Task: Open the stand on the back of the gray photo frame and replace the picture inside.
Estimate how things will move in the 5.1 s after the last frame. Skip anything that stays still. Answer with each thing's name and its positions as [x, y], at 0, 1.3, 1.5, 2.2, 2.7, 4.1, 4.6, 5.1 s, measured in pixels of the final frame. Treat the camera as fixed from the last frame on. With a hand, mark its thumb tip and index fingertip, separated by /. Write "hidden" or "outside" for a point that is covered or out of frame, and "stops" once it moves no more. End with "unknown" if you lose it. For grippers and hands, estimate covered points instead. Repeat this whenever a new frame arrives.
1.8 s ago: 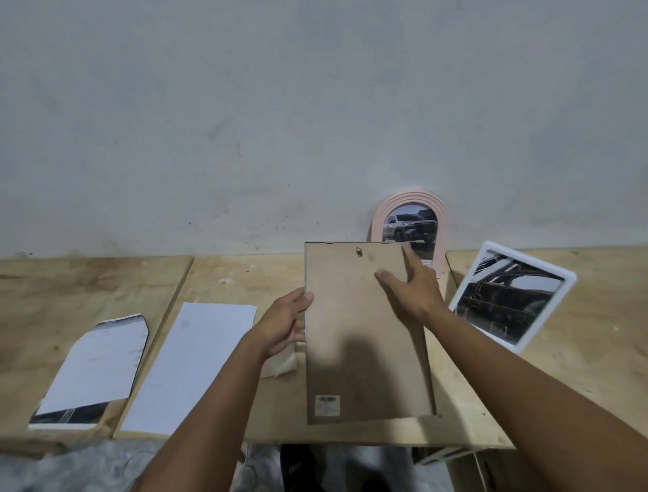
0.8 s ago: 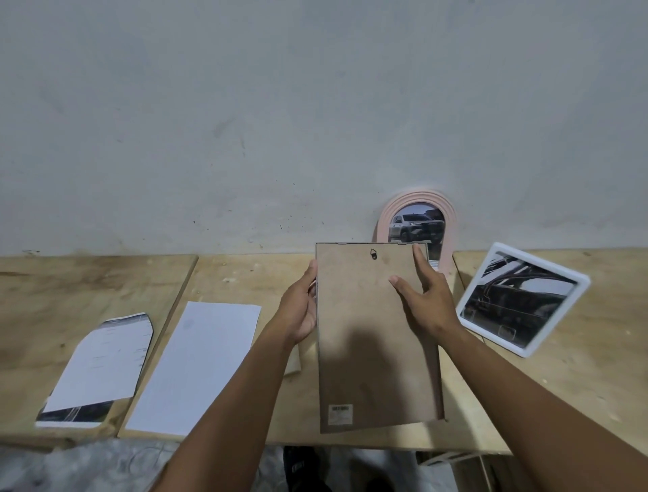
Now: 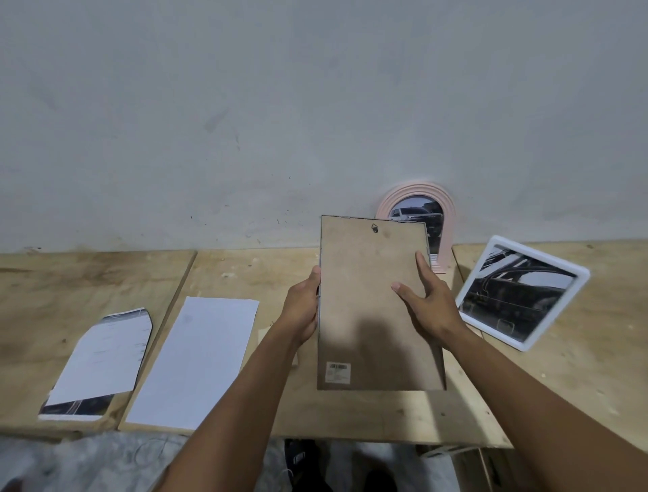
brown backing board: [378, 303] [335, 309] [344, 326] [361, 322] [365, 320] [361, 338] [367, 319] [371, 312]
gray photo frame: [378, 303] hidden hidden hidden hidden [361, 338] [362, 335] [363, 333]
left hand: [319, 269]/[338, 280] [260, 264]/[280, 285] [268, 253]/[275, 266] [281, 273]/[304, 289] [289, 288]/[307, 307] [290, 281]/[315, 293] [301, 307]/[320, 328] [308, 317]/[328, 338]
right hand: [394, 283]/[418, 252] [384, 273]/[418, 249] [381, 270]/[408, 240] [408, 277]/[438, 260] [416, 279]/[445, 269] [388, 278]/[403, 256] [395, 267]/[409, 253] [405, 263]/[420, 250]

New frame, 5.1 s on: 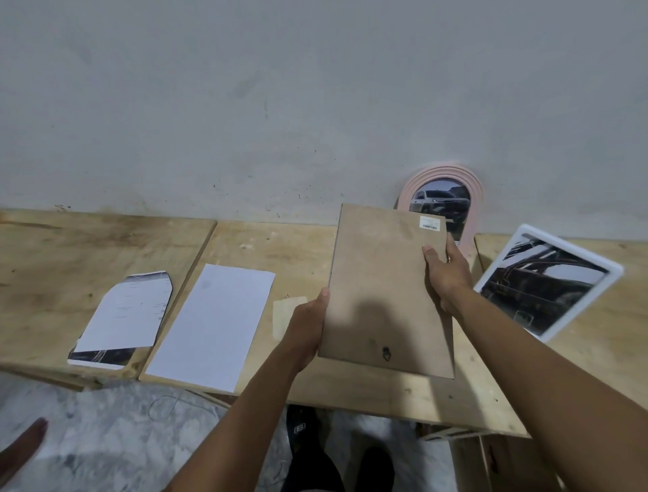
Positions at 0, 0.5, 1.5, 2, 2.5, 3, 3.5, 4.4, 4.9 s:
brown backing board: [389, 290] [380, 308] [366, 328] [360, 334] [363, 332] [362, 331] [360, 330] [360, 325] [372, 265]
gray photo frame: [379, 310] [380, 308] [367, 327] [360, 331] stops
left hand: [325, 289]/[343, 312] [321, 285]/[334, 307] [317, 288]/[328, 299] [318, 296]/[326, 308] [329, 311]/[327, 321] [330, 316]/[328, 325] [323, 314]/[322, 329] [318, 310]/[324, 312] [336, 273]/[333, 268]
right hand: [428, 245]/[444, 233] [412, 258]/[423, 242] [417, 293]/[403, 304] [403, 339]/[409, 330] [408, 349]/[413, 339] [403, 348]/[407, 344] [403, 351]/[410, 340] [406, 359]/[404, 354] [432, 307]/[425, 315]

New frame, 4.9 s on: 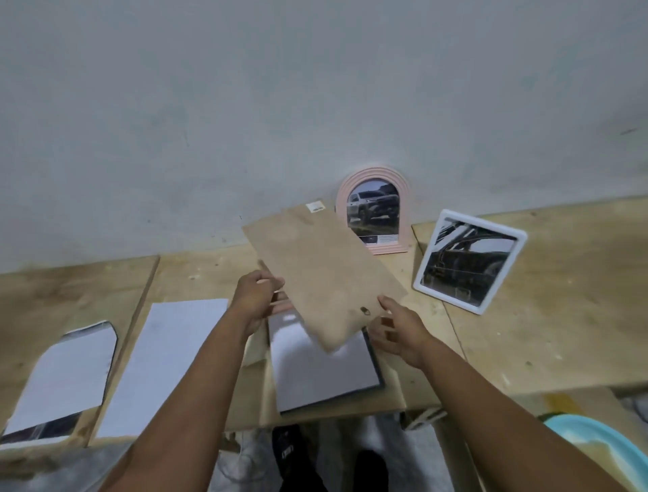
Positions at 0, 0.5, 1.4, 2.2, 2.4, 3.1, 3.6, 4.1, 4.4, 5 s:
brown backing board: [322, 272] [439, 352] [459, 364] [475, 359] stops
gray photo frame: [324, 355] [324, 355] [324, 355] [308, 331] [308, 324] stops
white picture sheet: [322, 363] [322, 363] [322, 363] [304, 328] [304, 321] [309, 322] [309, 322] [311, 325] [312, 326] [304, 304]
left hand: [283, 286]/[279, 282] [371, 324]/[368, 324] [385, 309]/[383, 305] [269, 313]/[263, 314] [265, 307]/[262, 303] [276, 307]/[270, 280] [278, 307]/[270, 280] [277, 308]/[270, 280] [277, 307]/[269, 279] [272, 299]/[252, 286]
right hand: [379, 301]/[375, 309] [526, 378]/[518, 372] [525, 346]/[535, 350] [339, 310]/[351, 304] [340, 307]/[351, 298] [331, 293]/[340, 266] [333, 294]/[340, 265] [335, 292]/[342, 268] [333, 292]/[341, 267] [326, 279]/[319, 277]

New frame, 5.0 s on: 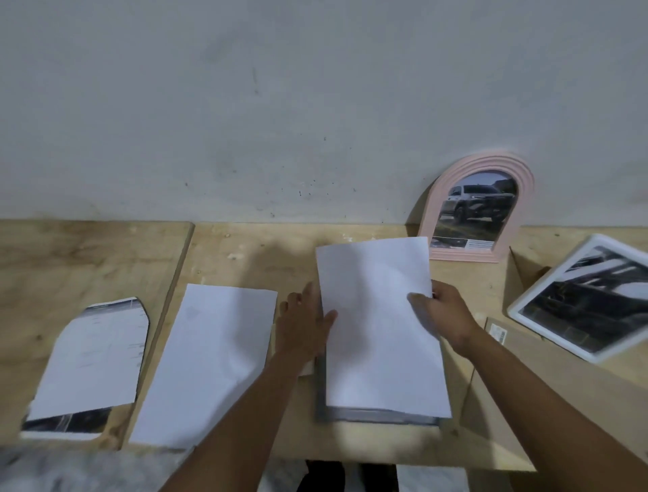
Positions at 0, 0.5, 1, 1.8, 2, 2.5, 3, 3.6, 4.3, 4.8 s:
white picture sheet: [381, 325] [301, 324] [113, 367] [80, 370] stops
white picture sheet: [208, 362] [208, 362] [208, 362] [208, 362] [208, 362] [208, 362] [209, 366] [164, 341] [327, 346] [386, 351]
left hand: [336, 308]/[309, 284] [243, 330]/[251, 343] [1, 405]/[29, 386] [70, 358]/[72, 338] [128, 339]/[135, 314] [197, 304]/[190, 279] [189, 291]/[183, 302] [136, 298]/[144, 307] [272, 314]/[256, 329] [331, 336]/[327, 336]
right hand: [413, 298]/[404, 295] [353, 333]/[352, 334] [154, 378]/[161, 340] [202, 365]/[220, 328] [231, 352]/[252, 312] [260, 346]/[266, 296] [263, 344]/[262, 291] [228, 328]/[262, 303] [379, 333]/[379, 337] [436, 342]/[429, 329]

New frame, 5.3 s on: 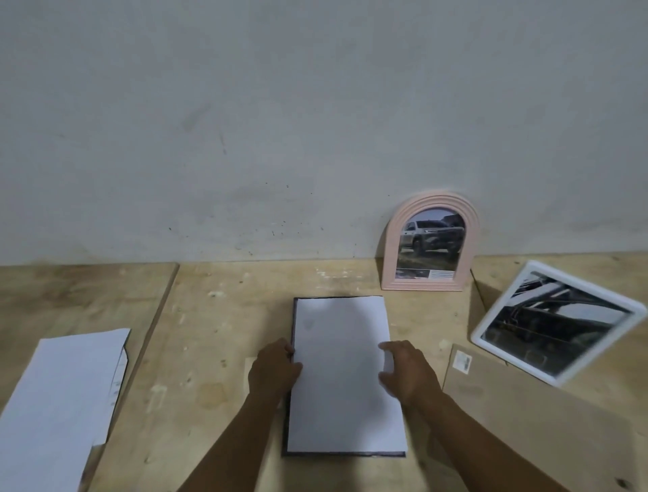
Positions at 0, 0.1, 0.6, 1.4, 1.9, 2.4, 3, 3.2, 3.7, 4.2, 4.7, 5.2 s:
brown backing board: [537, 426] [537, 426] [537, 426] [491, 417] [493, 411] [480, 349] [340, 336] [345, 345] [359, 374] [353, 375] [352, 380] [354, 381]
left hand: [299, 364]/[293, 353] [299, 364]/[292, 353] [295, 360]/[290, 346] [478, 429]/[462, 394] [485, 436]/[467, 404] [457, 365]/[436, 358] [290, 334]/[288, 321] [297, 330]/[299, 324] [300, 349]/[298, 341] [281, 337]/[285, 333] [282, 334]/[288, 335] [282, 342]/[286, 342]
right hand: [381, 375]/[381, 345] [379, 377]/[379, 346] [370, 378]/[384, 346] outside outside outside [401, 368]/[407, 353] [378, 346]/[385, 328] [383, 351]/[386, 325] [375, 343]/[378, 317] [360, 348]/[383, 335] [374, 345]/[384, 341]

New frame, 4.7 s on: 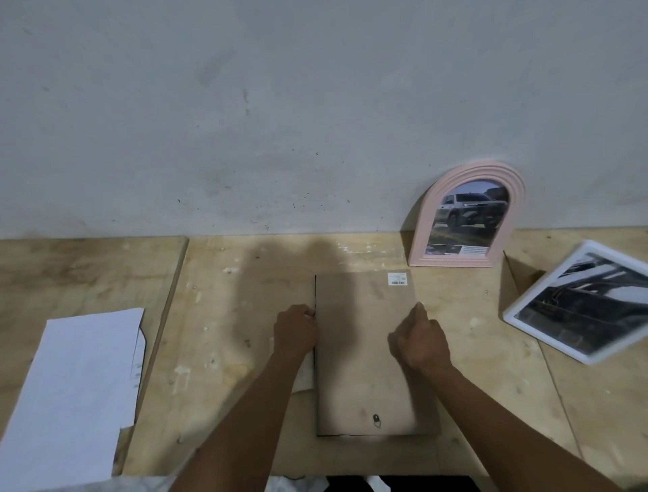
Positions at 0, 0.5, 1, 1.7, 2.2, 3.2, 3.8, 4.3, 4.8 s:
brown backing board: [371, 352] [370, 353] [367, 356] [355, 346] [352, 346] [352, 348] [346, 338] [347, 318] [336, 295]
gray photo frame: [370, 353] [370, 353] [367, 357] [355, 346] [351, 347] [353, 350] [348, 340] [348, 320] [337, 298]
left hand: [312, 316]/[314, 315] [310, 322]/[312, 321] [314, 319]/[308, 323] [313, 276]/[312, 287] [307, 263]/[311, 274] [303, 278]/[310, 293] [294, 261]/[303, 270] [296, 273]/[306, 278] [280, 263]/[290, 267]
right hand: [394, 329]/[416, 315] [408, 326]/[417, 321] [406, 312]/[404, 310] [398, 268]/[396, 283] [397, 268]/[398, 285] [405, 293]/[401, 284] [396, 306]/[419, 313] [400, 304]/[406, 312] [399, 330]/[413, 334]

